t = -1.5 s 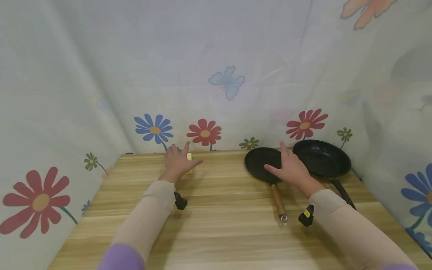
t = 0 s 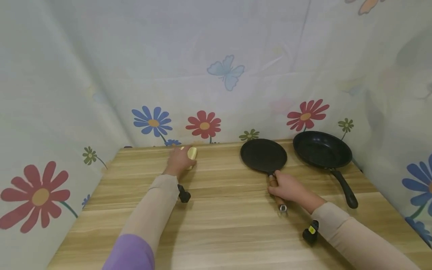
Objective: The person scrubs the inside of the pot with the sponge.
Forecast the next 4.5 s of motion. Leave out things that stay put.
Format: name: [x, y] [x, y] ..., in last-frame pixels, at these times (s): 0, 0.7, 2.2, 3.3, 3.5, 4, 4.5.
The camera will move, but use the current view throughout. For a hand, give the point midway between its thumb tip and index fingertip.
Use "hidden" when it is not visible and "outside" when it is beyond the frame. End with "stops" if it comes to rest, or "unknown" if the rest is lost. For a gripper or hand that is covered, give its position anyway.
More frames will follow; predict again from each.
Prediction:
yellow sponge: [192, 153] [210, 150] [233, 153] [239, 159] [239, 162] [237, 165] [232, 169]
small flat black pan with wooden handle: [263, 156] [246, 158] [224, 164] stops
left hand: [190, 153] [207, 150] [230, 156] [235, 164] [234, 166] [230, 170] [226, 172]
right hand: [266, 183] [256, 185] [241, 183] stops

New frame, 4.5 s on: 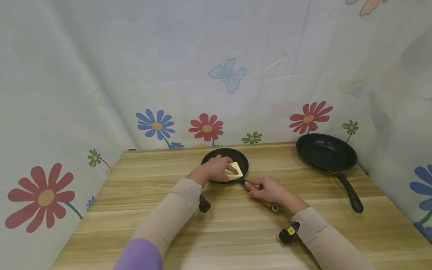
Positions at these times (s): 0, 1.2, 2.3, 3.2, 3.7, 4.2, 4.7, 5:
yellow sponge: [234, 171] [220, 176] [228, 175] [235, 172] [238, 170] stops
left hand: [228, 175] [213, 178] [221, 178] [227, 173] [230, 170] [232, 168] stops

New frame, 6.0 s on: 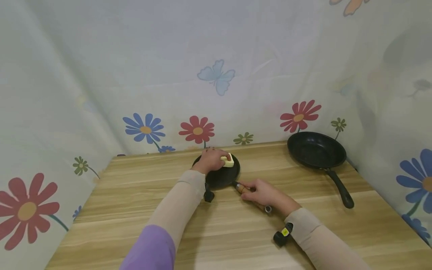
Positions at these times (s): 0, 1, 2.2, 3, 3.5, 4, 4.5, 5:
yellow sponge: [228, 161] [219, 159] [209, 159] [203, 164] [200, 166] [197, 169] [195, 169] [193, 170]
left hand: [222, 160] [213, 157] [203, 156] [196, 160] [193, 162] [191, 166] stops

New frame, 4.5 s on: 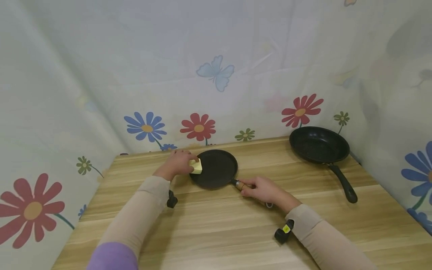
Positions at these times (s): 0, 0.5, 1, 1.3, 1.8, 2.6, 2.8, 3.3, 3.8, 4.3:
yellow sponge: [196, 167] [195, 168] [194, 170] [193, 172] [195, 177] [203, 183] [207, 184] [199, 182] [194, 175] [194, 169]
left hand: [192, 164] [190, 164] [189, 165] [189, 166] [190, 171] [198, 178] [202, 178] [193, 178] [189, 170] [189, 164]

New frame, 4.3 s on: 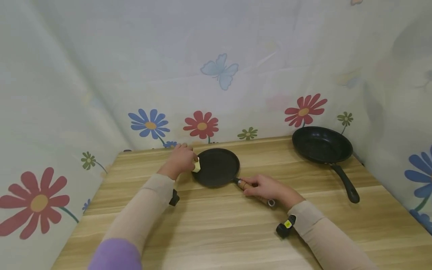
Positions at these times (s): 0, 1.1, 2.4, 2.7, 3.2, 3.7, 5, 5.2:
yellow sponge: [196, 167] [212, 155] [224, 154] [225, 154] [225, 156] [221, 155] [224, 155] [225, 154]
left hand: [192, 162] [206, 156] [220, 157] stops

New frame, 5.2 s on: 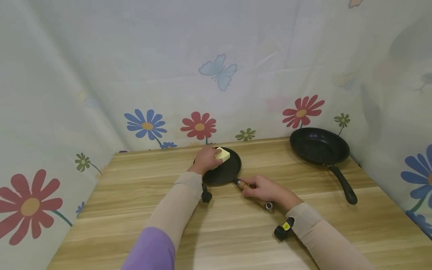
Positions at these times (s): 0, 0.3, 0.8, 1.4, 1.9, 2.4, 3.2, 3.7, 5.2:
yellow sponge: [223, 155] [225, 156] [230, 159] [231, 164] [230, 169] [225, 175] [226, 174] stops
left hand: [217, 155] [219, 155] [224, 157] [226, 163] [224, 168] [219, 174] [222, 173] [226, 170] [220, 174]

